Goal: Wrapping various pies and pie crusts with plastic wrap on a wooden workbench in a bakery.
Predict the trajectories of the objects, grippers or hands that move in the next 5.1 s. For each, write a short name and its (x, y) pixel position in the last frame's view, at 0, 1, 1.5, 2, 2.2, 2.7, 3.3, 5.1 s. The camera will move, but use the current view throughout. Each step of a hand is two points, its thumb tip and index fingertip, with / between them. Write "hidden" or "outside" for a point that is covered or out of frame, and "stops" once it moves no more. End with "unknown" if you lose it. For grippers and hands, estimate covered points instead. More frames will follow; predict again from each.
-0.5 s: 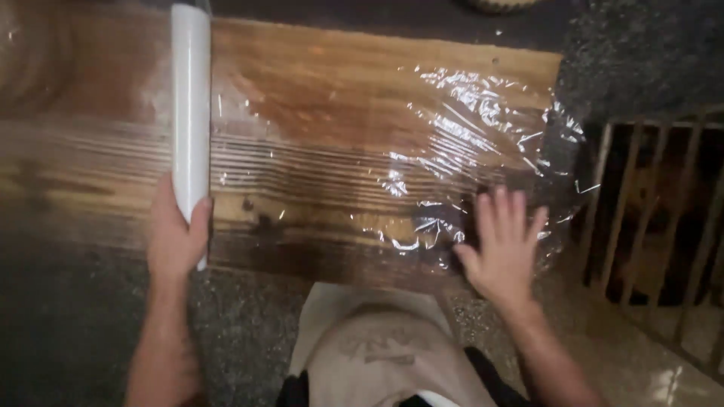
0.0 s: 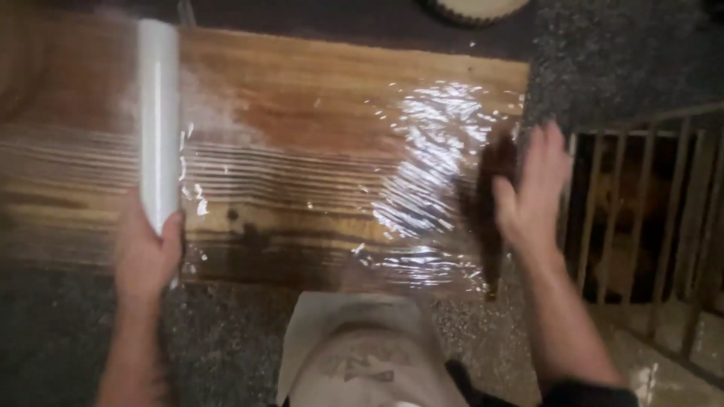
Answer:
roll of plastic wrap: (159, 142) (164, 148) (186, 138) stops
left hand: (173, 216)/(151, 191) (174, 216)/(134, 188) (121, 240)/(129, 208) outside outside outside outside outside
right hand: (499, 179)/(535, 134) (576, 220)/(567, 206) (463, 261)/(471, 269) outside outside outside outside outside

